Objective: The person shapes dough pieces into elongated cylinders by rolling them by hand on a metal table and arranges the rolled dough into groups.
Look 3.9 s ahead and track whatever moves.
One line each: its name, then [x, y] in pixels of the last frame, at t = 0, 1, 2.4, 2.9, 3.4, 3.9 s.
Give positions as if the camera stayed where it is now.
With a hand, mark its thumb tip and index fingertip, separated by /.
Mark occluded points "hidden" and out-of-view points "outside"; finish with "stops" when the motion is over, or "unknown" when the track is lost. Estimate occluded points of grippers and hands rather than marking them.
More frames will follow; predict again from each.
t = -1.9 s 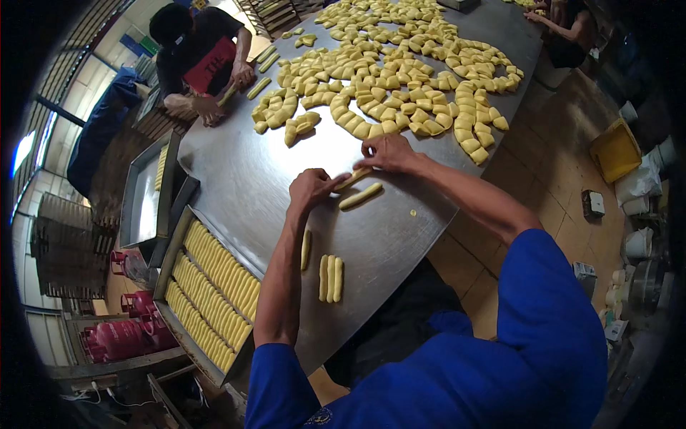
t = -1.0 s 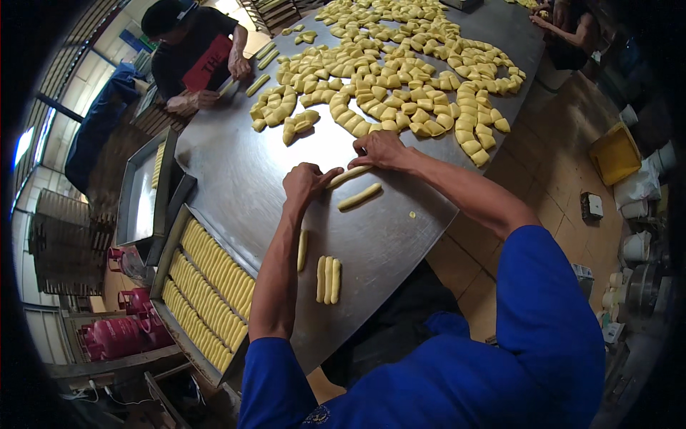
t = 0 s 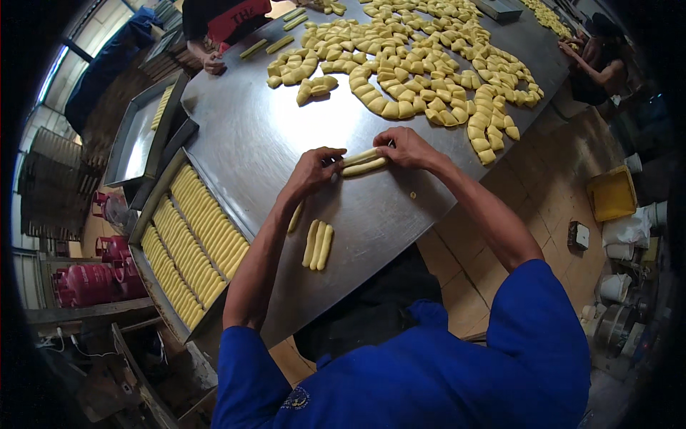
yellow dough piece: hidden [331, 91] [322, 145] [352, 145] [342, 129] [338, 135]
left hand: [338, 163]/[343, 150] [358, 172]/[349, 156] [310, 141]/[316, 138] [347, 143]/[350, 140] [344, 126]/[346, 130] [340, 139]/[331, 140]
right hand: [379, 151]/[377, 147] [340, 91]/[342, 86] [322, 150]/[323, 137] [362, 143]/[355, 140] [352, 130]/[352, 125] [366, 139]/[377, 137]

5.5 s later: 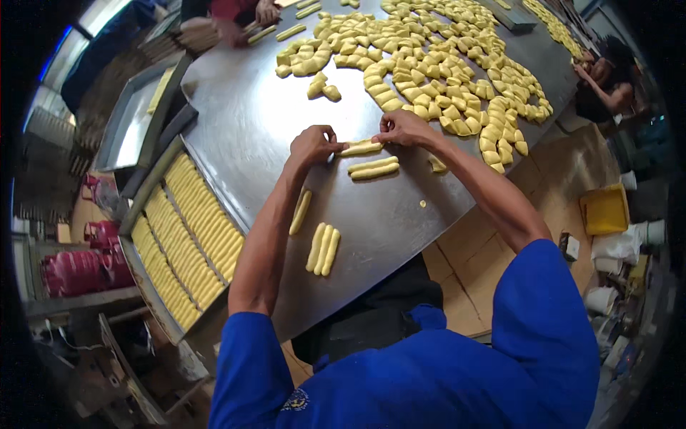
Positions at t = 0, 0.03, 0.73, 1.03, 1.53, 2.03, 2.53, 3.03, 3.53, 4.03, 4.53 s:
yellow dough piece: [361, 148] [359, 147] [361, 148] [355, 146] [360, 144] [359, 140] [354, 138] [354, 139] [370, 143] [373, 156] [380, 152]
left hand: [347, 145]/[330, 146] [347, 144]/[329, 147] [357, 146]/[324, 145] [356, 141]/[325, 143] [359, 138]/[327, 140] [355, 136]/[325, 139] [351, 133]/[321, 137] [345, 130]/[324, 134] [348, 148]/[351, 134] [359, 173]/[358, 157] [368, 175]/[362, 155]
right hand: [374, 140]/[387, 134] [372, 141]/[385, 134] [368, 140]/[383, 132] [363, 141]/[380, 131] [366, 135]/[381, 126] [363, 131]/[379, 125] [368, 125]/[383, 125] [367, 126]/[375, 123] [388, 142]/[386, 137] [400, 161]/[390, 150] [384, 161]/[384, 150]

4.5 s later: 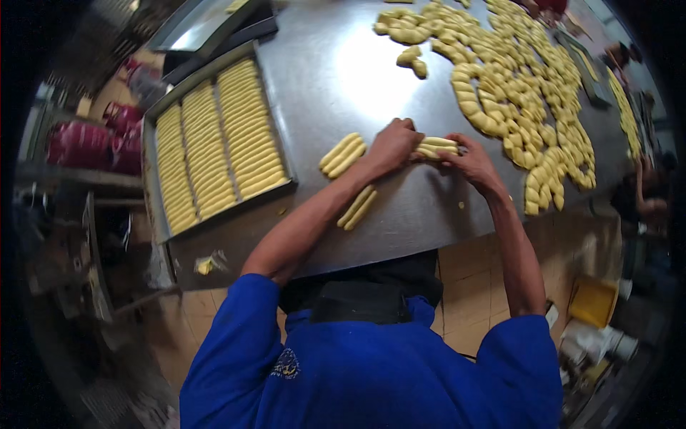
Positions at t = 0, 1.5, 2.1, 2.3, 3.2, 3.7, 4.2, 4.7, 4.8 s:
yellow dough stick: [437, 148] [303, 234] stops
yellow dough stick: [432, 154] [309, 239] stops
yellow dough piece: [439, 142] [296, 229] stops
yellow dough piece: [419, 69] [419, 69] [400, 126] [419, 155] [425, 178] [421, 176] [427, 178] stops
left hand: [422, 156]/[423, 136] [307, 256]/[281, 227] [373, 148]/[370, 139] [407, 146]/[408, 146] [408, 168]/[392, 157] [416, 169]/[392, 157] [420, 172]/[393, 153] [420, 169]/[392, 154] [422, 166]/[394, 152]
right hand: [442, 150]/[444, 141] [419, 112]/[421, 112] [398, 130]/[404, 124] [419, 162]/[423, 149] [433, 178]/[453, 175] [436, 180]/[441, 177] [433, 172]/[444, 168] [431, 168]/[442, 168] [435, 166]/[446, 167]

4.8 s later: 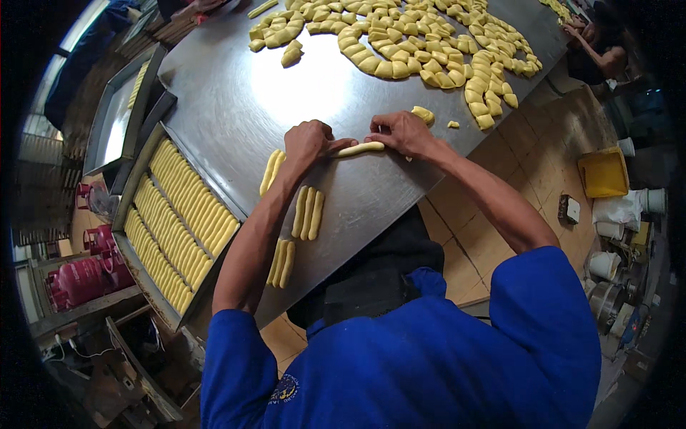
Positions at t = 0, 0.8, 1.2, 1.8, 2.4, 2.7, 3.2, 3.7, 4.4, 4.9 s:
yellow dough piece: [289, 58] [289, 58] [289, 58] [323, 93] [327, 116] [327, 137] [351, 123] [353, 120] [348, 117] [347, 116]
yellow dough piece: [295, 48] [295, 48] [295, 48] [313, 77] [307, 76] stops
left hand: [354, 144]/[323, 146] [350, 141]/[320, 145] [333, 126]/[326, 141] [305, 94]/[314, 74] [324, 117]/[333, 118] [323, 125]/[331, 124] [339, 120]/[321, 124] [346, 119]/[322, 121] [345, 113]/[315, 120] [340, 111]/[310, 116]
right hand: [366, 137]/[378, 131] [361, 130]/[375, 125] [291, 68]/[308, 70] [327, 97]/[337, 98] [339, 124]/[336, 111] [340, 125]/[338, 127] [357, 116]/[371, 105] [358, 115]/[375, 106] [354, 108]/[371, 100] [353, 111]/[370, 102]

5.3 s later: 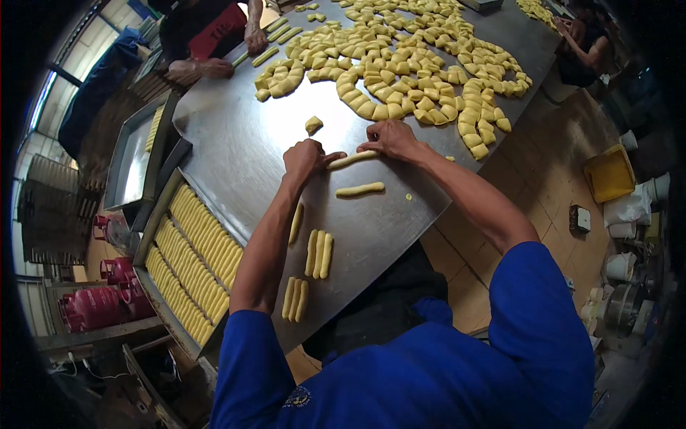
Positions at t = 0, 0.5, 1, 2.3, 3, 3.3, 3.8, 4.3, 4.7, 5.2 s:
yellow dough piece: [353, 159] [356, 155] [356, 156] [360, 183] stops
yellow dough piece: [313, 125] [313, 125] [313, 125] [313, 125] [325, 172] [337, 158] [359, 159] [357, 158] stops
left hand: [344, 155]/[318, 162] [357, 184]/[329, 184] [337, 174]/[327, 171] [321, 169]/[316, 162] [323, 165]/[333, 164] [335, 154]/[335, 150] [346, 161]/[332, 162] [350, 159]/[330, 159] [351, 156]/[327, 159] [349, 150]/[325, 158]
right hand: [358, 151]/[376, 142] [367, 184]/[384, 174] [377, 162]/[387, 161] [315, 119]/[327, 122] [334, 162]/[334, 153] [347, 155]/[347, 149] [371, 152]/[385, 140] [358, 154]/[373, 139] [357, 150]/[370, 139] [357, 147]/[370, 136]

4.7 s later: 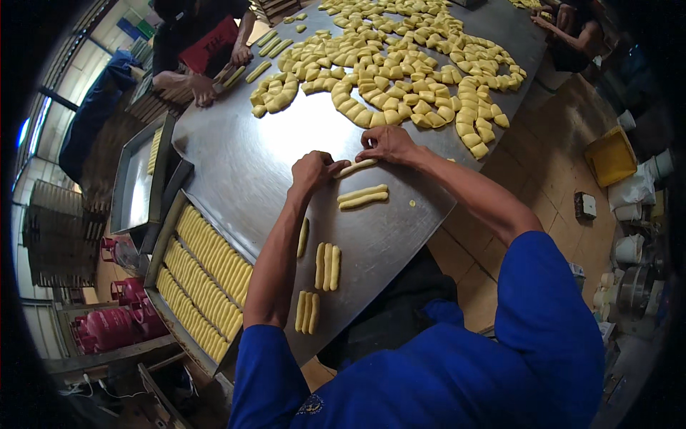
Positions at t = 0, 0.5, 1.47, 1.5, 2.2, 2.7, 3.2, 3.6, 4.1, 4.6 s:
yellow dough lump: [423, 160] [423, 160] [423, 160] [423, 160] [423, 160] [423, 160] [423, 160] [423, 160] [420, 157] [331, 194]
yellow dough piece: [363, 199] [363, 199] [363, 199] [363, 199] [370, 198] [366, 198] [272, 200] [273, 213] [265, 226] [265, 226]
yellow dough piece: [362, 192] [362, 192] [362, 192] [362, 192] [369, 190] [366, 191] [266, 199] [268, 210] [258, 225] [258, 225]
yellow dough piece: [356, 167] [357, 164] [356, 162] [356, 161] [364, 186] [363, 185] [258, 201] [263, 209] [252, 223] [252, 223]
left hand: [353, 166]/[330, 171] [350, 160]/[327, 169] [336, 169]/[335, 154] [337, 169]/[338, 154] [354, 202]/[352, 181] [362, 208]/[349, 178] [261, 247]/[233, 233] [276, 223]/[260, 224] [322, 296]/[357, 287] [329, 194]/[332, 177]
right hand: [359, 159]/[371, 147] [359, 157]/[371, 144] [371, 152]/[373, 150] [370, 153]/[371, 150] [385, 188]/[383, 180] [375, 186]/[374, 176] [265, 182]/[265, 172] [323, 222]/[320, 207] [423, 145]/[434, 151] [340, 197]/[338, 179]

